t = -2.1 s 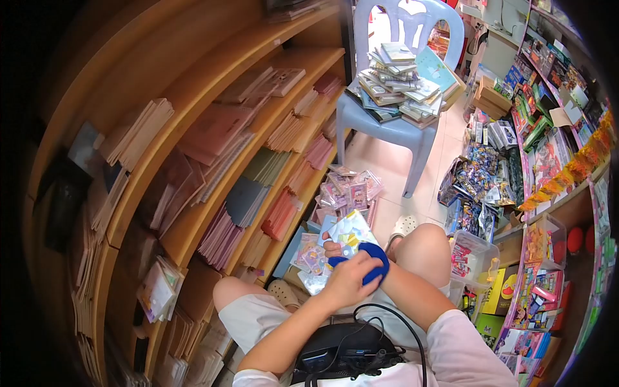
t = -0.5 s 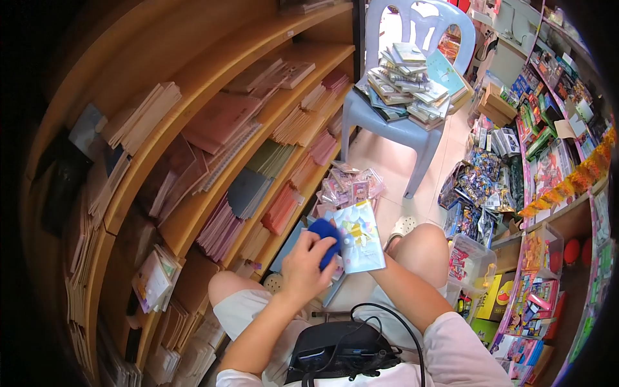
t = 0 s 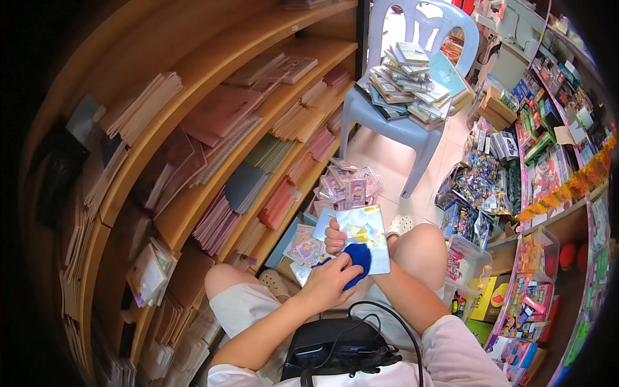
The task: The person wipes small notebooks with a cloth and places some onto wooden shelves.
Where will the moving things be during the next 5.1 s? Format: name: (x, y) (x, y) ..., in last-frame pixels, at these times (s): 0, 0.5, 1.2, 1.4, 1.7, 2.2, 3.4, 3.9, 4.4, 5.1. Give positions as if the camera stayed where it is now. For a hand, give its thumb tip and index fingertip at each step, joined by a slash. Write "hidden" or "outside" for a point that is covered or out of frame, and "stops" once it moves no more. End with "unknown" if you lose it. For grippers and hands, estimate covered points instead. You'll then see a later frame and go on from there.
blue cloth: (353, 262) (334, 258) (310, 274) (316, 247) (346, 241) (311, 273) (282, 235) (346, 236) (329, 242) (335, 254)
light blue illustrated notebook: (363, 239) (371, 232) (376, 230) (371, 230) (369, 235) (375, 237) (358, 237) (360, 257) (352, 248) (357, 245)
left hand: (353, 285)/(359, 272) (340, 276)/(342, 260) (312, 271)/(309, 261) (321, 257)/(317, 244) (360, 255)/(359, 242) (314, 266)/(310, 257) (293, 223)/(284, 215) (355, 246)/(351, 226) (330, 223)/(322, 213) (341, 247)/(337, 238)
right hand: (351, 216)/(340, 229) (357, 208)/(350, 220) (364, 204)/(355, 215) (359, 203)/(349, 215) (354, 212)/(343, 223) (361, 209)/(356, 218) (344, 220)/(333, 229) (341, 220)/(324, 223) (344, 224)/(323, 228) (354, 220)/(332, 225)

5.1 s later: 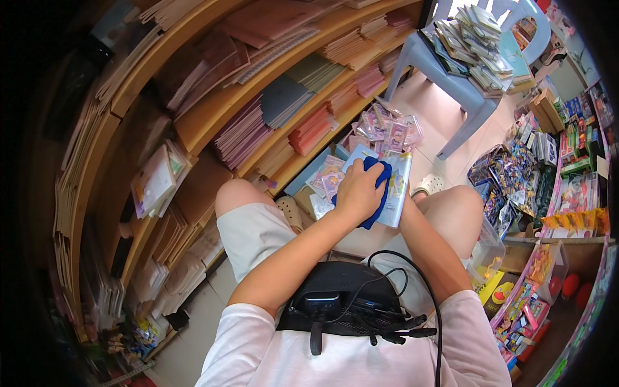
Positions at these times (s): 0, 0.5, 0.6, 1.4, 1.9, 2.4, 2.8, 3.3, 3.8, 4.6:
blue cloth: (374, 189) (388, 189) (391, 191) (403, 202) (406, 207) (404, 211) (384, 205) (356, 185) (373, 188) (354, 202)
light blue illustrated notebook: (393, 188) (407, 182) (410, 183) (416, 177) (417, 177) (418, 176) (417, 172) (406, 175) (394, 181) (377, 192)
left hand: (383, 181)/(380, 171) (398, 195)/(396, 183) (400, 198)/(400, 185) (406, 221)/(411, 206) (407, 226)/(414, 212) (400, 229)/(411, 217) (384, 223)/(394, 211) (366, 185)/(363, 171) (388, 189)/(376, 168) (369, 184)/(360, 173)
right hand: (397, 160)/(371, 159) (406, 158)/(383, 154) (408, 157)/(386, 153) (413, 151)/(397, 146) (414, 152)/(400, 148) (414, 149)/(402, 147) (414, 145)/(407, 146) (403, 149)/(393, 150) (380, 158)/(365, 155) (371, 161)/(354, 163)

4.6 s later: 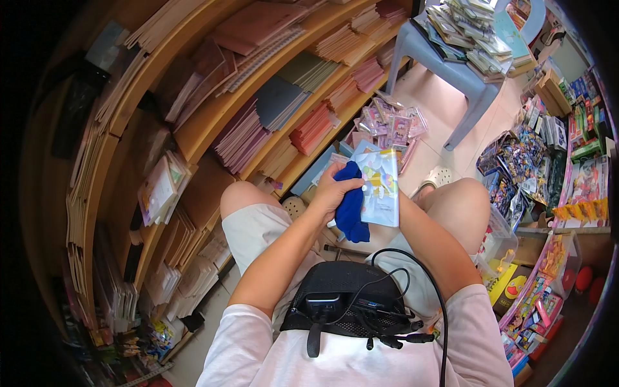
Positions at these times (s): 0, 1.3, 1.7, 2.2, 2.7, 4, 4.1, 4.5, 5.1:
blue cloth: (350, 200) (294, 175) (300, 150) (295, 153) (267, 158) (333, 177) (347, 186) (345, 156) (343, 155)
light blue illustrated notebook: (377, 188) (367, 175) (388, 201) (377, 150) stops
lavender and white notebook: (161, 190) (161, 190) (161, 190) (161, 190) (161, 190) (348, 159) (347, 153) (336, 132) (341, 134)
left hand: (364, 181)/(355, 170) (293, 148)/(290, 146) (288, 140)/(290, 141) (272, 132)/(291, 134) (248, 146)/(268, 129) (320, 165)/(324, 156) (346, 174)/(334, 158) (357, 151)/(341, 143) (334, 131)/(322, 131)
right hand: (368, 157)/(351, 160) (371, 162)/(361, 159) (382, 190)/(385, 187) (381, 176)/(380, 180) (245, 126)/(247, 119) (349, 151)/(350, 156) (350, 155)/(350, 161) (356, 137)/(350, 138) (352, 135)/(348, 139)

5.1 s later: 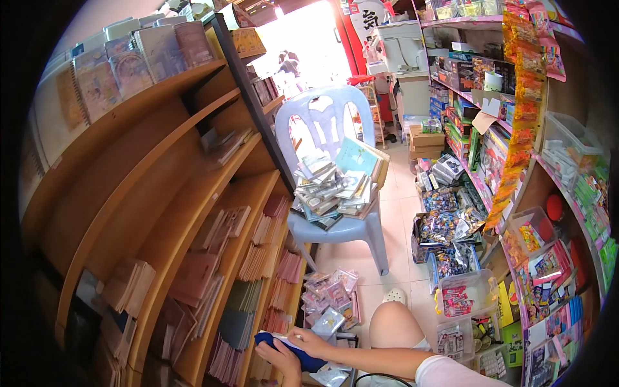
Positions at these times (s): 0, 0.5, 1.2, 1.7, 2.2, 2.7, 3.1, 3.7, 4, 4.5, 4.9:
blue cloth: (290, 350) (274, 361) (290, 340) (299, 362) (297, 367) (265, 359) (293, 349) (310, 379) (294, 362) (300, 362) (273, 369)
lavender and white notebook: (282, 338) (293, 343) (308, 336) (302, 342) (296, 329) (300, 334) (298, 331) (310, 325) (305, 348) (301, 335) (297, 327)
left hand: (275, 340)/(269, 342) (252, 344)/(248, 346) (291, 326)/(282, 325) (335, 364)/(329, 361) (294, 362)/(287, 361) (256, 345)/(252, 346) (323, 343)/(317, 341) (300, 365)/(295, 364) (307, 357)/(298, 356) (329, 365)/(324, 363) (270, 362)/(264, 361)
right hand: (287, 337)/(288, 339) (302, 329)/(300, 331) (309, 321)/(306, 325) (316, 324)/(310, 329) (315, 312)/(309, 316) (318, 313)/(313, 318) (315, 320)/(312, 324) (320, 319)/(312, 322) (304, 347)/(296, 343) (311, 320)/(292, 331) (314, 308)/(284, 321)

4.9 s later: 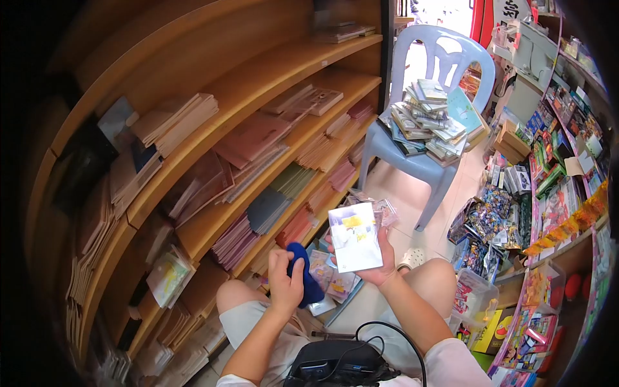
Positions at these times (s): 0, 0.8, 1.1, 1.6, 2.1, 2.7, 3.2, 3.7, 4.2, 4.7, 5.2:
blue cloth: (304, 274) (301, 249) (283, 273) (258, 266) (267, 267) (272, 280) (260, 274) (308, 276) (282, 261) (299, 257) (326, 293)
lavender and white notebook: (355, 237) (333, 270) (337, 273) (347, 261) (346, 247) stops
pale green notebook: (169, 276) (169, 276) (169, 276) (169, 276) (169, 276) (167, 277) (276, 234) (305, 260) (316, 271) (335, 270) (331, 254)
left hand: (305, 264)/(298, 260) (301, 234)/(291, 228) (265, 248)/(267, 246) (237, 244)/(252, 240) (242, 249)/(257, 242) (241, 251)/(252, 247) (244, 253)/(250, 250) (323, 277)/(320, 271) (281, 252)/(276, 246) (324, 259)/(320, 254) (350, 308)/(353, 302)
right hand: (388, 225)/(343, 223) (344, 260)/(319, 266) (348, 260)/(323, 264) (350, 262)/(350, 265) (275, 259)/(277, 252) (173, 270)/(166, 260) (291, 235)/(295, 236) (331, 266)/(325, 262) (337, 264)/(330, 263) (346, 255)/(340, 258) (357, 247)/(350, 252)

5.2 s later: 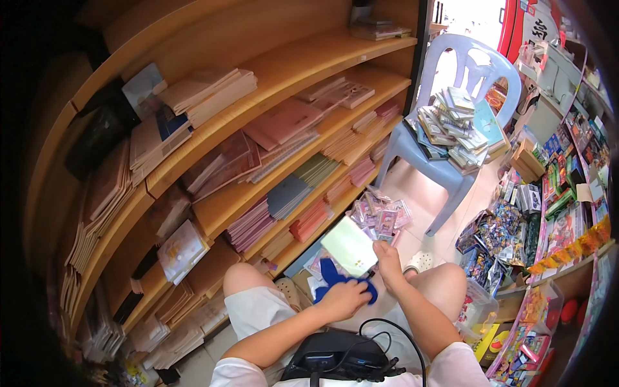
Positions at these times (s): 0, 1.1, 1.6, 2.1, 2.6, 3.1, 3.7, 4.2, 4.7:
blue cloth: (340, 284) (344, 275) (338, 268) (370, 247) (356, 255) (331, 268) (362, 251) (341, 264) (371, 260)
pale green notebook: (349, 247) (315, 237) (323, 245) (323, 261) (338, 274) (339, 262) (333, 266) (341, 260) (339, 268)
left hand: (363, 302)/(366, 296) (321, 251)/(324, 241) (319, 256)/(327, 250) (321, 266)/(321, 258) (343, 278)/(339, 264) (335, 283)/(332, 267) (334, 277)/(332, 265) (337, 283)/(336, 268) (338, 276)/(336, 266)
right hand: (376, 242)/(368, 246) (341, 277)/(353, 253) (334, 280)/(338, 253) (364, 251)/(373, 232) (356, 257)/(362, 236) (341, 282)/(333, 262) (359, 269)/(361, 243) (338, 281)/(339, 266) (367, 251)/(374, 241)

